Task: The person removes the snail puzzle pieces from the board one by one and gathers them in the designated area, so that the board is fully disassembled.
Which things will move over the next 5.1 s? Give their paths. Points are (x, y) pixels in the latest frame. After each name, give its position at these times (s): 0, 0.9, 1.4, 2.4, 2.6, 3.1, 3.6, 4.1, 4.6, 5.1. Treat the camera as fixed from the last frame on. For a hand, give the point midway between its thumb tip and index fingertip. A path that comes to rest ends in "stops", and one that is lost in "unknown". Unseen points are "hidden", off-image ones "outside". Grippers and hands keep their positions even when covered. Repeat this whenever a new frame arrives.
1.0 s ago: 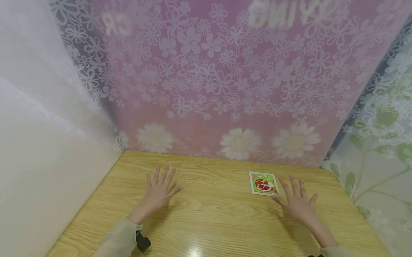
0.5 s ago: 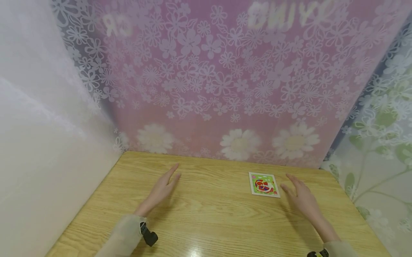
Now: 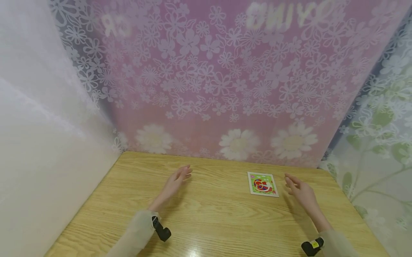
snail puzzle board: (263, 184) (263, 184) (263, 184) (254, 185) (253, 186) (250, 186) (249, 188) (246, 189) (242, 192) (237, 194)
green puzzle piece with pink spot: (253, 176) (253, 176) (253, 176) (245, 178) (244, 178) (241, 179) (240, 180) (237, 182) (234, 183) (229, 185)
green puzzle piece with white spots: (261, 178) (261, 178) (261, 178) (253, 179) (251, 180) (248, 180) (248, 181) (245, 182) (242, 184) (237, 187)
left hand: (194, 166) (220, 173) (227, 175) (238, 179) (239, 179) (238, 180) (237, 181) (235, 183) (231, 184) (226, 186)
right hand: (289, 176) (281, 177) (280, 177) (272, 179) (270, 179) (267, 180) (265, 184) (263, 186) (259, 188) (255, 190)

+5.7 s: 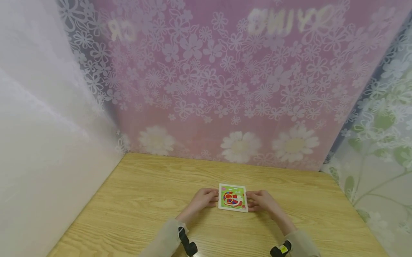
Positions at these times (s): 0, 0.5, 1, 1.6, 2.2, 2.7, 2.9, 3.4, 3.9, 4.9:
snail puzzle board: (233, 198) (228, 200) (226, 202) (227, 206) stops
green puzzle piece with pink spot: (225, 189) (221, 190) (218, 193) (218, 197) stops
green puzzle piece with white spots: (232, 190) (228, 192) (226, 194) (227, 197) stops
left hand: (221, 191) (217, 192) (215, 195) (214, 199) (215, 202) (214, 201) (215, 202) (212, 196) (212, 189) (217, 187)
right hand: (250, 194) (246, 195) (245, 198) (245, 202) (246, 205) (246, 206) (246, 206) (248, 200) (234, 206) (229, 217)

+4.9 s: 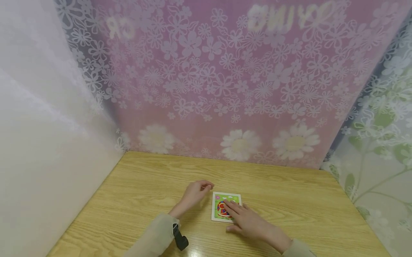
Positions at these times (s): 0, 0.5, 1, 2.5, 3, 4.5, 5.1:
green puzzle piece with pink spot: (218, 198) (218, 198) (218, 198) (221, 196) (220, 195) (192, 189) (177, 188)
left hand: (217, 186) (221, 189) (222, 190) (224, 190) (223, 193) (195, 184) (180, 184)

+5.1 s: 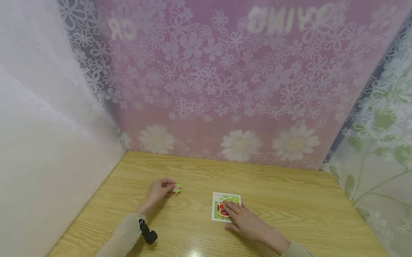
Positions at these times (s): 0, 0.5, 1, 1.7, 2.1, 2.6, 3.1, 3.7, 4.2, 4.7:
green puzzle piece with pink spot: (177, 188) (167, 185) (159, 182) stops
left hand: (180, 185) (171, 180) (163, 177) (161, 177) (161, 177) (162, 172) (176, 173) (194, 178) (210, 180) (223, 186)

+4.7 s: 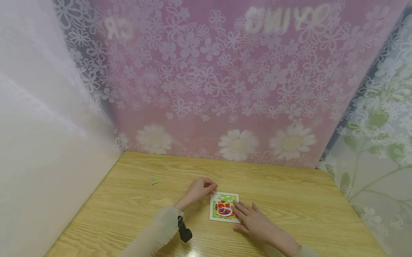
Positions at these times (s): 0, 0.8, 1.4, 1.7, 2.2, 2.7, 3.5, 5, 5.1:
green puzzle piece with white spots: (224, 198) (224, 198) (224, 198) (224, 198) (224, 198) (223, 198) (224, 197) (219, 190) (218, 190)
left hand: (221, 186) (225, 191) (225, 191) (225, 194) (226, 198) (227, 199) (227, 199) (220, 186) (219, 186)

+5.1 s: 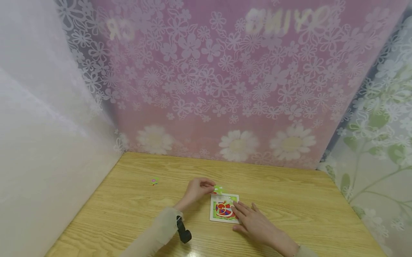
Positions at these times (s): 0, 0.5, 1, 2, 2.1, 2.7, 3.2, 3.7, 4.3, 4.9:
green puzzle piece with white spots: (218, 190) (208, 188) (193, 184) (172, 179) stops
left hand: (219, 186) (209, 185) (194, 181) (173, 176) (173, 177) (174, 179) (173, 171) (182, 169) (205, 175) (228, 184)

